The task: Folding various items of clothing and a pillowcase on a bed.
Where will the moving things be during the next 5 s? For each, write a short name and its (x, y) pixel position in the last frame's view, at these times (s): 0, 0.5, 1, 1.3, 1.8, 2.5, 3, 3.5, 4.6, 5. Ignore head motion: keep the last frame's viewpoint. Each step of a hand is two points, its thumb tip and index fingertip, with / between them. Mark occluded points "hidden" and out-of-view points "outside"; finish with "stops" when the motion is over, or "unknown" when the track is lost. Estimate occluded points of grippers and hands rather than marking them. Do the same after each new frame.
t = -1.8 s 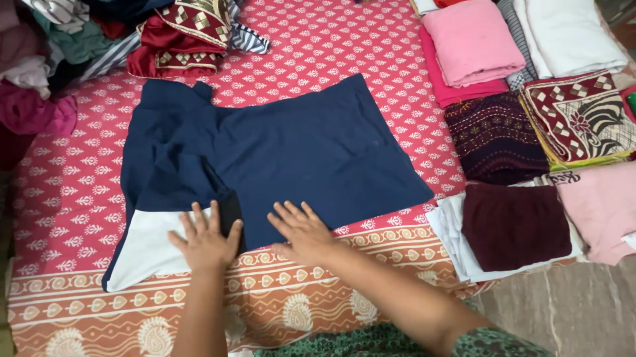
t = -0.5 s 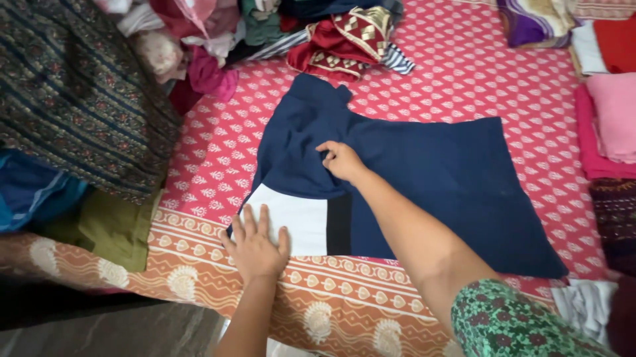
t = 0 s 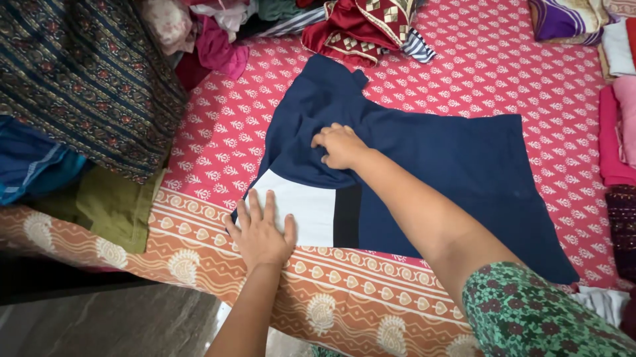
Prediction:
navy and white T-shirt: (393, 180) (392, 181) (387, 182) (387, 180) (393, 181) (396, 183) (397, 176) (405, 175) (382, 180) (392, 196)
left hand: (289, 218)/(268, 191) (288, 217)/(266, 190) (287, 218)/(265, 191) (287, 217)/(264, 190) (268, 213)/(260, 189) (301, 242)/(296, 227) (284, 121)/(295, 113) (272, 129)/(285, 122) (312, 204)/(289, 171) (311, 137)/(288, 134)
right hand: (326, 161)/(315, 145) (333, 169)/(323, 147) (347, 162)/(349, 153) (339, 158)/(334, 142) (337, 247)/(325, 240) (354, 217)/(350, 216) (357, 159)/(359, 159) (355, 171)/(361, 160) (439, 218)/(467, 192) (526, 169)/(531, 173)

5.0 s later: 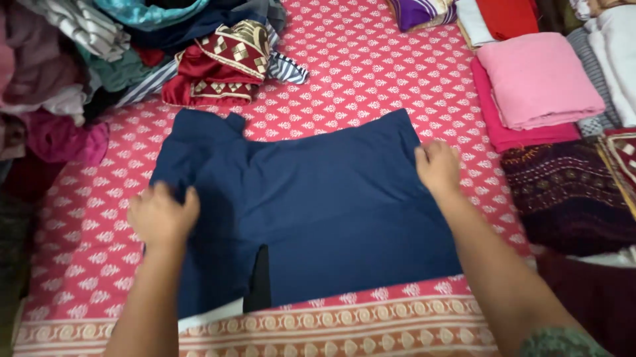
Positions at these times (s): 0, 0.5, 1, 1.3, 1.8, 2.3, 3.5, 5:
navy and white T-shirt: (303, 216) (314, 203) (296, 222) (293, 220) (292, 233) (305, 228) (305, 226) (318, 226)
left hand: (192, 188)/(167, 193) (182, 115)/(164, 120) (168, 251)/(152, 237) (200, 273)/(176, 262) (177, 302)/(174, 290) (178, 303)/(182, 294) (178, 288)/(165, 282) (142, 201)/(133, 203)
right hand: (418, 149)/(426, 149) (402, 112)/(407, 103) (435, 180)/(436, 175) (436, 201)/(432, 193) (420, 207)/(418, 195) (232, 249)/(229, 242) (221, 252)/(217, 246) (380, 178)/(398, 154)

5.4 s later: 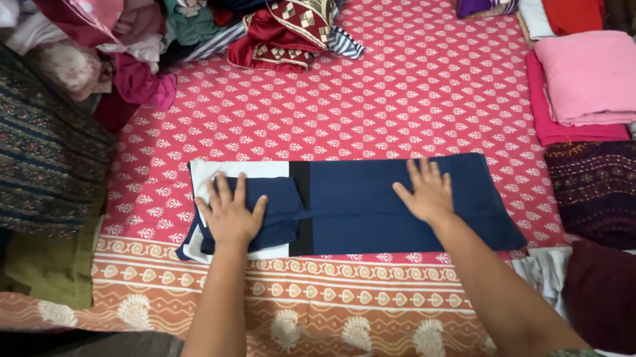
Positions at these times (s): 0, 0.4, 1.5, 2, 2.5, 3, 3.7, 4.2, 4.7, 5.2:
navy and white T-shirt: (348, 207) (337, 204) (280, 209) (274, 207) (367, 210) (371, 213) (358, 214) (360, 219) (374, 218) (346, 201)
left hand: (266, 196)/(240, 171) (256, 200)/(230, 177) (198, 223)/(214, 206) (207, 230)/(198, 223) (306, 247)/(307, 222) (351, 247)/(339, 219) (338, 240)/(323, 221) (326, 245)/(328, 217) (386, 266)/(369, 231) (367, 231)/(364, 201)
right hand: (397, 183)/(414, 156) (460, 186)/(494, 176) (267, 211)/(278, 180) (326, 217)/(342, 183) (421, 218)/(419, 176) (382, 210)/(380, 174) (337, 221)/(344, 184) (340, 210)/(349, 180) (418, 213)/(419, 209) (416, 243)/(415, 233)

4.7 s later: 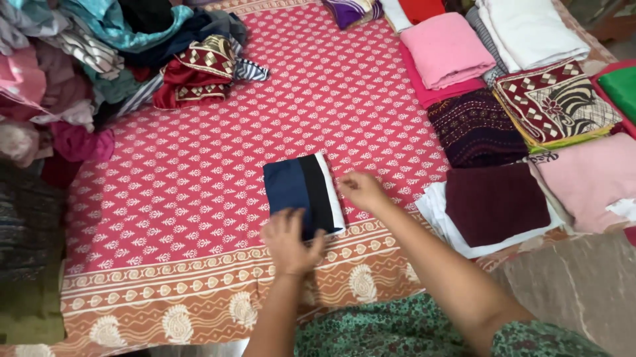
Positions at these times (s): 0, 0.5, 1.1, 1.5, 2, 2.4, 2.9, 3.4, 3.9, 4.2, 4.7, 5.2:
navy and white T-shirt: (303, 196) (281, 193) (341, 203) (371, 187) (447, 17) (455, 42) (446, 50) (461, 38) stops
red satin pillowcase with gold-patterned front: (197, 74) (197, 74) (197, 74) (197, 74) (197, 74) (197, 74) (197, 74) (197, 74) (197, 74) (204, 64) (201, 87) (243, 196)
left hand: (318, 230)/(296, 206) (300, 210)/(292, 185) (298, 179)/(321, 179) (328, 163)/(343, 170) (364, 168)/(354, 159) (369, 168)/(352, 153) (369, 169)/(352, 155) (348, 196)/(338, 176) (242, 222)/(222, 209) (235, 209)/(208, 196) (227, 209)/(200, 201) (249, 219)/(249, 209)
right hand: (338, 183)/(339, 180) (346, 209)/(345, 203) (393, 173)/(377, 167) (413, 162)/(399, 159) (468, 14)/(461, 12) (461, 59)/(466, 59) (459, 62)/(478, 68) (338, 168)/(340, 154) (280, 151)/(282, 133) (239, 101)/(230, 76) (225, 152)/(222, 124) (286, 258)/(276, 234)

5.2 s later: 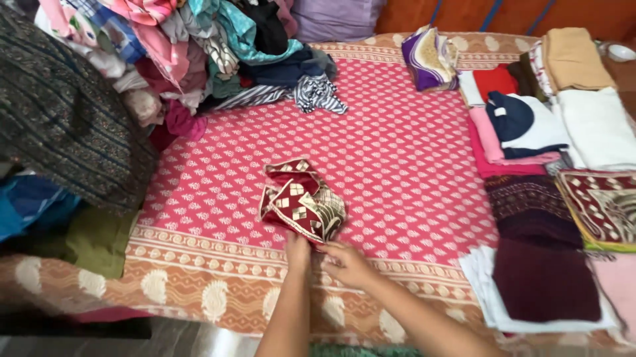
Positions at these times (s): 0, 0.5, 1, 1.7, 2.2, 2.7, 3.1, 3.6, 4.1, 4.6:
red satin pillowcase with gold-patterned front: (301, 203) (346, 225) (375, 224) (369, 251) (361, 263) (367, 260) (352, 257) stops
left hand: (297, 225)/(298, 218) (350, 238)/(340, 250) (311, 244)/(315, 242) (289, 262)/(275, 250) (331, 288)/(332, 281) (350, 303)/(327, 257) (294, 276)/(289, 255) (261, 280)/(261, 270) (269, 285)/(266, 278) (267, 284)/(269, 277)
right hand: (322, 266)/(319, 243) (385, 253)/(391, 252) (425, 235)/(429, 220) (457, 270)/(448, 252) (422, 281)/(416, 273) (389, 309)/(387, 260) (390, 299)/(402, 258) (327, 290)/(316, 276) (282, 281)/(271, 275) (274, 290)/(278, 283)

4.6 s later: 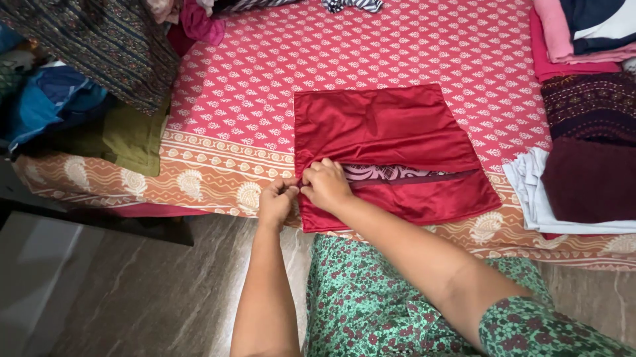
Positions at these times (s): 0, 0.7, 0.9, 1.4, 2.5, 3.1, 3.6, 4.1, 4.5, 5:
red satin pillowcase with gold-patterned front: (388, 157) (386, 154) (387, 151) (382, 150) (381, 153) (376, 150) (374, 153) (375, 151) (372, 151) (370, 154)
left hand: (296, 188)/(297, 182) (297, 175)/(291, 181) (298, 174)/(297, 179) (294, 175)/(296, 180) (352, 182)/(352, 163) (358, 162)/(354, 160) (362, 186)/(358, 167) (372, 184)/(365, 168) (378, 175)/(373, 176) (367, 178)/(361, 170)
right hand: (303, 190)/(307, 183) (305, 177)/(309, 176) (306, 177)/(311, 178) (309, 178)/(315, 180) (388, 172)/(391, 174) (383, 175)/(388, 176) (377, 175)/(385, 178) (377, 170)/(381, 173) (390, 184)/(386, 169) (388, 193)/(377, 157)

